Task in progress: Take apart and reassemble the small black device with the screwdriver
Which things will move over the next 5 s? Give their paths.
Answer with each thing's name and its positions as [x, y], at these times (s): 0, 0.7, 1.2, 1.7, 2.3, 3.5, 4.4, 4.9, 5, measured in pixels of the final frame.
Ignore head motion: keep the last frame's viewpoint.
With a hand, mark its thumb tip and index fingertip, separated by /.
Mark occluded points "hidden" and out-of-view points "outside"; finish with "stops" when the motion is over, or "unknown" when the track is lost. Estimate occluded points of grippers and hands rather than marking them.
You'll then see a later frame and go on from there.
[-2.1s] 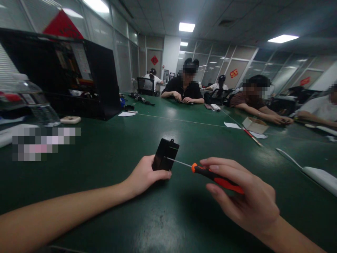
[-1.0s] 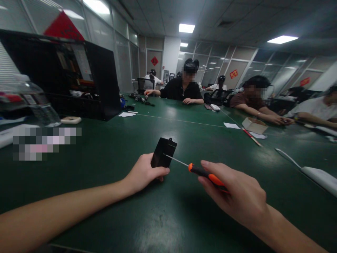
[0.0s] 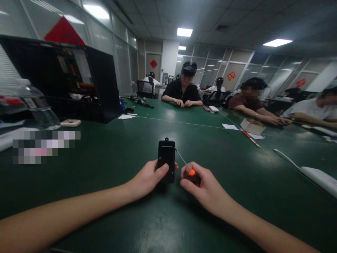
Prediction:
small black device body with green circuit board: [166, 162] [165, 174] [167, 185] [165, 179] [167, 179] [167, 181] [168, 181] [169, 188] [170, 188]
black device cover plate: [166, 162] [167, 172] [168, 182] [166, 176] [168, 176] [168, 178] [169, 179] [170, 182] [171, 183]
orange and black screwdriver: [192, 174] [190, 172] [187, 174] [203, 169] [199, 172] [199, 174] [188, 175] [183, 176] [182, 176]
left hand: [170, 165]/[176, 166] [171, 176]/[169, 151] [174, 199]/[177, 175] [173, 184]/[174, 171] [173, 183]/[173, 171] [174, 187]/[174, 172] [175, 188]/[176, 172] [162, 193]/[171, 175] [163, 194]/[170, 176]
right hand: [179, 179]/[181, 177] [179, 179]/[186, 180] [178, 176]/[186, 181] [205, 169]/[200, 168] [199, 173]/[199, 173] [201, 175]/[201, 176] [189, 178]/[181, 169] [191, 178]/[183, 173] [190, 179]/[181, 173]

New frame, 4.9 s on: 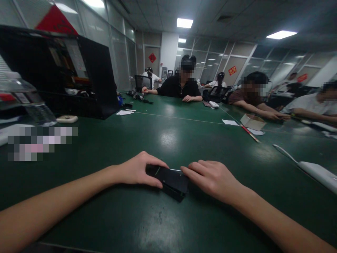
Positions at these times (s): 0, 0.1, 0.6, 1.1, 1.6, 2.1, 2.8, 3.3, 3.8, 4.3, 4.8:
small black device body with green circuit board: [168, 184] [169, 184] [171, 185] [171, 182] [170, 181] [168, 181] [167, 165] [162, 165] [163, 164] [162, 164] [163, 170]
black device cover plate: [170, 179] [171, 179] [173, 180] [173, 177] [173, 176] [173, 176] [196, 148] [186, 158] [176, 168] [176, 170] [171, 172]
orange and black screwdriver: [183, 172] [182, 172] [189, 172] [192, 163] [201, 167] stops
left hand: [162, 189]/[171, 171] [162, 190]/[170, 172] [165, 190]/[172, 170] [167, 185]/[172, 168] [167, 183]/[172, 168] [169, 190]/[175, 167] [166, 167]/[166, 153] [163, 157]/[165, 150] [169, 168]/[164, 154] [169, 167]/[165, 153] [165, 171]/[166, 152]
right hand: [192, 174]/[183, 169] [190, 175]/[181, 169] [191, 175]/[185, 171] [194, 166]/[191, 164] [179, 193]/[175, 169] [182, 187]/[175, 171] [199, 151]/[189, 150] [189, 164]/[183, 156] [174, 175]/[174, 163] [171, 178]/[171, 163] [168, 186]/[166, 170]

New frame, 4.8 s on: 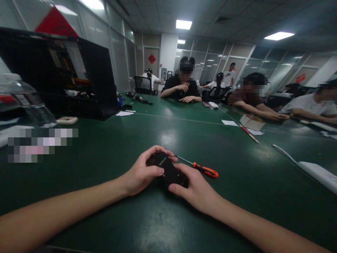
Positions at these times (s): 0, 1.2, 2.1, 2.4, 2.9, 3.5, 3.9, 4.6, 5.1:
small black device body with green circuit board: [163, 171] [167, 175] [172, 161] [174, 162] [173, 162] [162, 151] [159, 148] [157, 147] [155, 146]
black device cover plate: [171, 173] [169, 174] [174, 161] [175, 161] [175, 162] [163, 149] [160, 148] stops
orange and black screwdriver: [201, 168] [201, 168] [201, 168] [201, 168] [201, 168] [193, 163] [196, 165] [198, 164] [195, 167]
left hand: [165, 172]/[166, 153] [162, 150]/[169, 155] [177, 180]/[179, 163] [175, 171]/[180, 163] [175, 172]/[179, 161] [168, 158]/[166, 157] [170, 165]/[169, 157] [168, 160]/[167, 154] [166, 159]/[162, 157]
right hand: [168, 187]/[166, 171] [172, 180]/[173, 173] [174, 174]/[167, 164] [174, 174]/[166, 166] [175, 173]/[166, 165] [189, 161]/[189, 163] [195, 168]/[194, 165] [197, 167]/[195, 166] [192, 166]/[188, 166]

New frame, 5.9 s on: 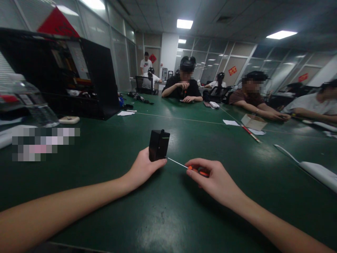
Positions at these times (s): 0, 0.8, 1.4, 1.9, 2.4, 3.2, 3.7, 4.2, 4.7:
small black device body with green circuit board: [158, 147] [158, 147] [161, 148] [162, 149] [163, 150] [164, 150] [164, 150] [164, 151] [161, 149]
black device cover plate: [163, 147] [163, 147] [166, 149] [167, 150] [168, 151] [169, 152] [169, 151] [169, 152] [162, 148]
orange and black screwdriver: [196, 170] [194, 173] [193, 173] [196, 176] [193, 177] [193, 177] [193, 183] [191, 178] [187, 170]
left hand: [167, 159]/[164, 155] [168, 159]/[164, 155] [169, 162]/[166, 157] [169, 162]/[165, 157] [168, 162]/[166, 157] [167, 163]/[165, 158] [167, 163]/[166, 158] [169, 163]/[166, 156] [165, 149]/[175, 157]
right hand: [187, 169]/[184, 168] [186, 169]/[183, 175] [186, 171]/[179, 166] [189, 164]/[182, 168] [185, 170]/[179, 171] [184, 175]/[179, 171] [185, 173]/[176, 172] [182, 179]/[178, 170] [174, 169]/[172, 166]

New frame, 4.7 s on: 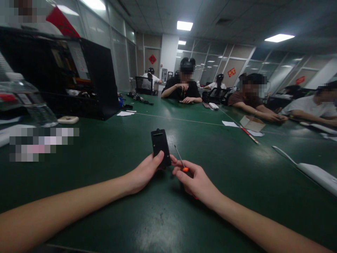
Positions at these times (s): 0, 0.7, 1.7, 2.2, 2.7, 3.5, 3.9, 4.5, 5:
small black device body with green circuit board: [161, 150] [169, 171] [168, 174] [168, 175] [170, 177] [172, 181] stops
black device cover plate: [161, 149] [171, 169] [169, 171] [170, 172] [171, 174] [173, 176] stops
orange and black screwdriver: [186, 171] [188, 165] [203, 164] [189, 174] [182, 167] [189, 168] [187, 172] [194, 167] [183, 162]
left hand: [165, 150]/[174, 158] [171, 175]/[173, 156] [173, 173]/[172, 166] [174, 178]/[172, 165] [176, 183]/[176, 168] [168, 185]/[172, 168] [169, 186]/[173, 169] stops
right hand: [173, 170]/[171, 167] [179, 164]/[175, 167] [205, 167]/[191, 162] [194, 174]/[183, 173] [187, 169]/[181, 165] [195, 168]/[186, 164] [189, 174]/[179, 171] [193, 169]/[190, 164] [177, 190]/[177, 170]

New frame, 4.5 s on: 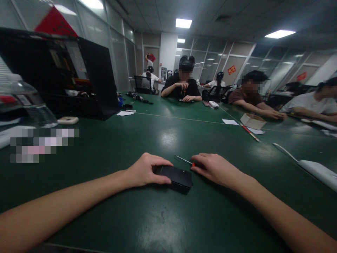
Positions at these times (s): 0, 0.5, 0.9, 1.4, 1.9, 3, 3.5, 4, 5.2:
small black device body with green circuit board: [174, 179] [173, 179] [173, 179] [170, 168] [167, 165] [167, 164] [169, 167] [170, 168] [174, 172]
black device cover plate: [175, 175] [175, 174] [177, 175] [182, 159] [201, 143] [197, 156] [173, 171] [173, 170] [176, 172]
orange and black screwdriver: [195, 165] [183, 161] [183, 161] [183, 161] [183, 161] [183, 161] hidden hidden hidden
left hand: [170, 184]/[174, 167] [172, 184]/[175, 167] [172, 190]/[177, 164] [172, 180]/[171, 162] [165, 156]/[168, 148] [173, 165]/[172, 155] [177, 177]/[177, 157] [177, 167]/[177, 157] [180, 187]/[181, 160]
right hand: [194, 167]/[191, 163] [178, 188]/[177, 168] [178, 184]/[177, 173] [186, 166]/[181, 159] [206, 142]/[193, 139] [196, 156]/[192, 153] [178, 168]/[179, 166] [177, 167]/[182, 166] [182, 162]/[181, 154]

